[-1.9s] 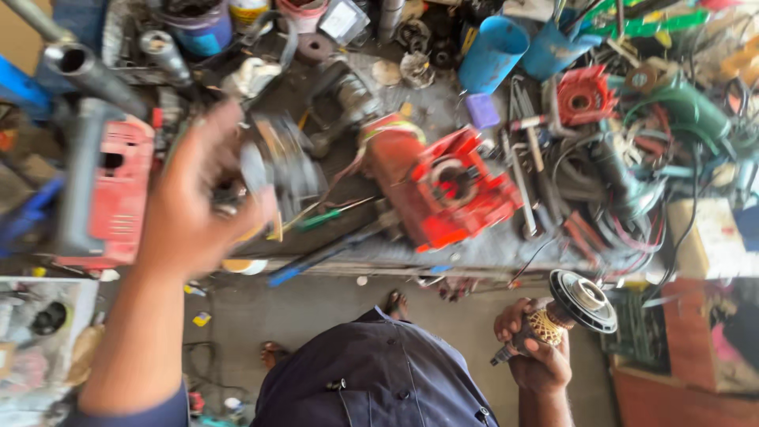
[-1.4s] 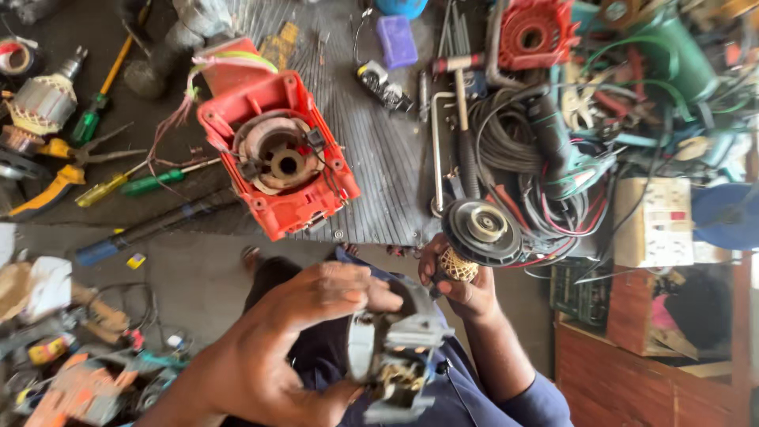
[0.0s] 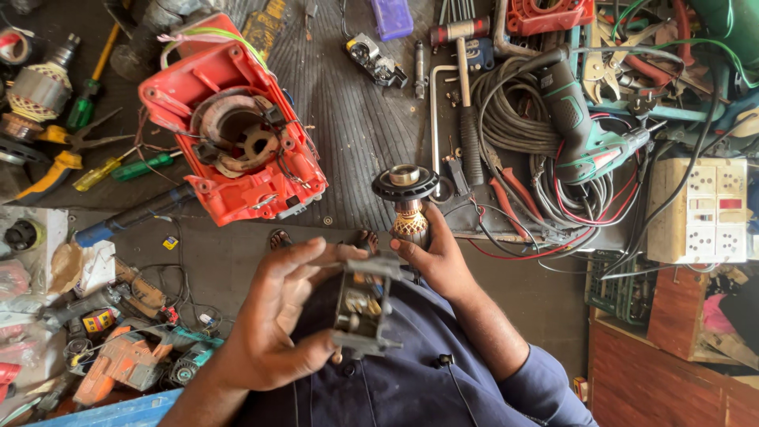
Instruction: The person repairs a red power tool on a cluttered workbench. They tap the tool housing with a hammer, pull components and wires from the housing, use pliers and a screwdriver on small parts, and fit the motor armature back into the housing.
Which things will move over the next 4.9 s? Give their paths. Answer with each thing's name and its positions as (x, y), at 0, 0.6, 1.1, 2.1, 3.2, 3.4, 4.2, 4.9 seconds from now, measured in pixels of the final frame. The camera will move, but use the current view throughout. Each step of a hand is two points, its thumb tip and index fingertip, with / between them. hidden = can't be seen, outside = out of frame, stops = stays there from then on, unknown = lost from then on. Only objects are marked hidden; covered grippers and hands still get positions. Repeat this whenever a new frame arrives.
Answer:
motor armature with black fan and bearing: (408, 216) (411, 217) (416, 225) (416, 252) (452, 235) (500, 231) (422, 283) (408, 245)
grey plastic brush holder ring: (364, 306) (346, 277) (350, 252) (347, 254) (369, 256) (360, 250) (365, 246) (351, 247)
left hand: (337, 344)/(320, 241) (290, 282)/(334, 220) (301, 248)/(343, 237) (320, 255)/(326, 236) (328, 250)/(351, 244) (344, 263)/(338, 232) (363, 255)/(365, 228) (348, 243)/(364, 218)
right hand: (397, 244)/(406, 205) (400, 246)/(409, 212) (401, 250)/(412, 212) (391, 275)/(397, 246) (416, 267)/(426, 233) (477, 261)/(468, 215) (390, 312)/(408, 246) (391, 280)/(410, 203)

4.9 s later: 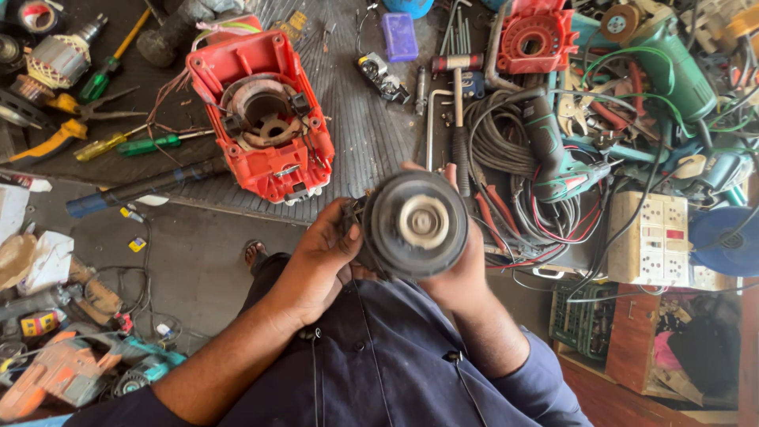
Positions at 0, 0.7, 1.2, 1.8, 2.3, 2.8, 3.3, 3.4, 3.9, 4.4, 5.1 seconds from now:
motor armature with black fan and bearing: (409, 228) (386, 232) (346, 243) (328, 266) (389, 231) (397, 214) (398, 211) (402, 208) (375, 207) (368, 211) (367, 210)
grey plastic brush holder ring: (353, 231) (345, 234) (315, 246) (331, 264) (373, 227) (384, 211) (388, 210) (391, 208) (394, 211) (393, 217) (392, 217)
left hand: (353, 225)/(366, 208) (337, 221)/(357, 210) (312, 278)/(303, 203) (304, 315)/(316, 228) (344, 259)/(371, 181) (369, 251)/(374, 170) (383, 238)/(388, 178) (383, 236)/(388, 175) (376, 237)/(385, 184) (381, 224)/(384, 197) (384, 223)/(383, 197)
right hand: (392, 258)/(413, 191) (373, 259)/(398, 168) (339, 262)/(394, 203) (332, 286)/(390, 231) (370, 253)/(408, 182) (382, 240)/(404, 174) (374, 243)/(401, 177) (378, 245)/(408, 165) (378, 252)/(407, 168) (374, 250)/(391, 181) (375, 245)/(387, 184)

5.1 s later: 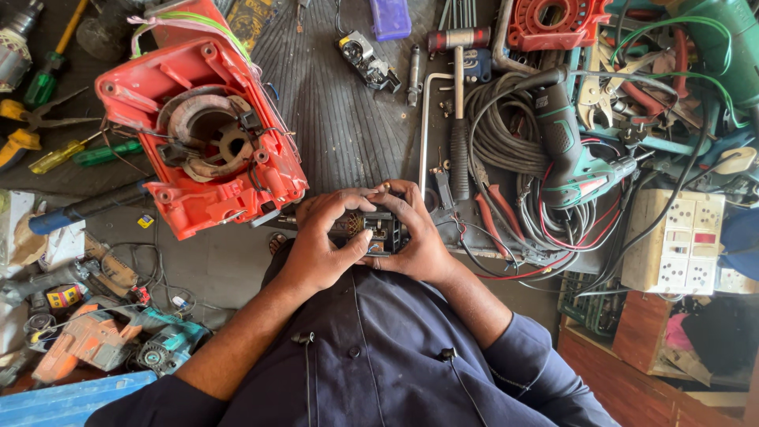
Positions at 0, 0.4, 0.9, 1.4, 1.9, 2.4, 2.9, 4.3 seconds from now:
motor armature with black fan and bearing: (351, 224) (354, 221) (355, 222) (357, 209) (349, 215) (350, 212) (359, 206) (350, 215)
grey plastic brush holder ring: (379, 231) (379, 225) (382, 222) (387, 214) (385, 215) (384, 213) (384, 209) (382, 215)
left hand: (370, 238)/(369, 210) (342, 222)/(356, 200) (363, 242)/(360, 210) (373, 240)/(368, 228) (338, 235)/(327, 237) (351, 247)/(346, 226) (368, 238)/(366, 230) (285, 274)/(283, 263)
right hand: (362, 259)/(373, 195) (360, 263)/(374, 188) (375, 245)/(390, 204) (378, 246)/(380, 229) (375, 244)/(376, 234) (379, 235)/(379, 229) (378, 239)/(378, 227) (476, 181)/(490, 167)

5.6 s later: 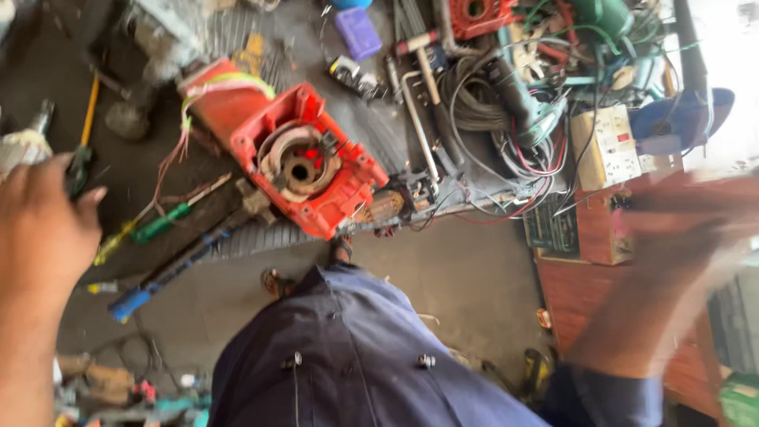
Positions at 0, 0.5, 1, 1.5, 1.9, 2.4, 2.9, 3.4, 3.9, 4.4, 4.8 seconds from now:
red-handled combination pliers: hidden (451, 287) (427, 277) (447, 254) (455, 238) (461, 229) (456, 225) (458, 220) (459, 221) (460, 223) (457, 228)
yellow-handled long-nose pliers: hidden (7, 206) (76, 248) (229, 335) (352, 280) (386, 198) (393, 181) (389, 177) (393, 178) (388, 178) (405, 219)
left hand: (105, 178)/(74, 150) (22, 156)/outside (61, 250)/(19, 235) (233, 295)/(189, 288) (408, 274)/(386, 249) (427, 200)/(413, 192) (432, 185)/(421, 174) (425, 184)/(414, 174) (429, 186)/(420, 176) (428, 185)/(417, 171) (468, 209)/(458, 188)
right hand: (719, 184)/(704, 186) (443, 292)/(437, 294) (438, 286)/(421, 299) (466, 263)/(465, 286) (478, 248)/(467, 268) (485, 237)/(472, 252) (482, 225)/(490, 249) (488, 214)/(495, 237) (484, 212)/(494, 233) (481, 213)/(493, 236) (481, 220)/(491, 241)

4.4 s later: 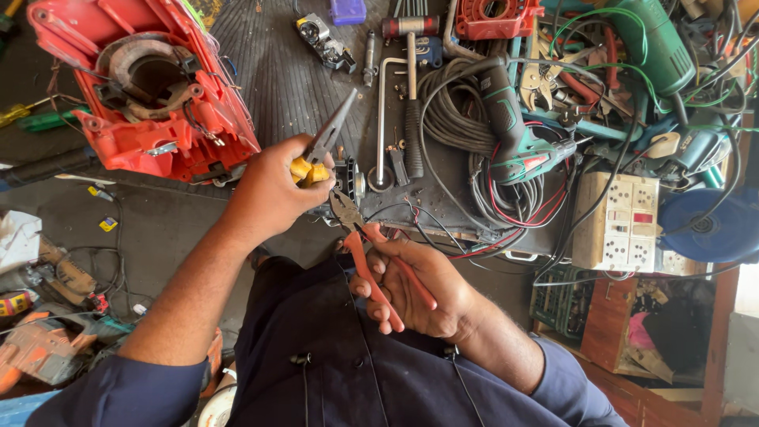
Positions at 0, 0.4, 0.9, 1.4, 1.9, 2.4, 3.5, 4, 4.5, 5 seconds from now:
red-handled combination pliers: (363, 241) (362, 247) (359, 259) (355, 266) (355, 269) (356, 265) (367, 268) (372, 251) (301, 247) (413, 139)
yellow-handled long-nose pliers: (312, 163) (272, 206) (280, 199) (306, 204) (301, 209) (298, 205) (256, 184) (242, 258) (244, 258) (77, 221)
left hand: (333, 180)/(328, 160) (319, 212)/(309, 179) (252, 214)/(265, 179) (278, 215)/(285, 179) (276, 221)/(275, 205) (300, 233)/(281, 210) (254, 205)/(243, 184) (259, 255)/(275, 243) (272, 278)/(270, 244) (109, 226)/(61, 199)
right hand: (382, 235)/(380, 267) (382, 245)/(381, 273) (374, 260)/(375, 288) (373, 269)/(375, 298) (369, 273)/(371, 300) (370, 271)/(373, 299) (385, 273)/(367, 291) (400, 268)/(374, 295) (317, 283)/(325, 252) (403, 171)/(414, 145)

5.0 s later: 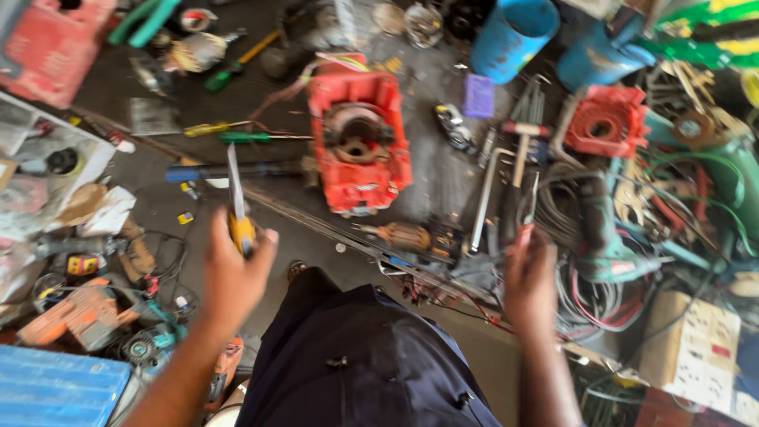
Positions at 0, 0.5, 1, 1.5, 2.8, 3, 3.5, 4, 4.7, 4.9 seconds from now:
red-handled combination pliers: (525, 228) (473, 226) (399, 223) (501, 306) (494, 178) (494, 178) (494, 178) hidden hidden hidden
yellow-handled long-nose pliers: (241, 223) (212, 149) (352, 271) (476, 319) (458, 190) (458, 190) hidden hidden hidden hidden
green-handled screwdriver with steel shaft: (253, 138) (253, 138) (253, 138) (253, 138) (253, 138) (249, 134) (203, 162) (238, 196) (202, 124) (171, 76)
spare motor armature with cream windings: (196, 52) (196, 52) (196, 52) (196, 52) (196, 52) (196, 52) (196, 52) (192, 43) (185, 22) (185, 22)
flat grey drill bit case: (154, 116) (154, 116) (154, 116) (154, 116) (154, 116) (154, 116) (154, 116) (151, 116) (147, 116) (118, 84)
left hand: (274, 235)/(249, 206) (194, 157)/(203, 125) (191, 216)/(218, 183) (172, 127)/(180, 119) (213, 151)/(214, 132) (221, 148)/(217, 124) (150, 152)/(150, 110) (147, 73)/(126, 25) (125, 105)/(112, 48) (106, 64)/(85, 16)
right hand: (509, 251)/(521, 231) (536, 249)/(550, 232) (340, 263)/(402, 224) (496, 289)/(506, 284) (504, 161)/(559, 152) (414, 235)/(442, 233) (219, 162)/(198, 110) (227, 189)/(222, 166) (174, 108)/(184, 96) (146, 62)/(156, 43)

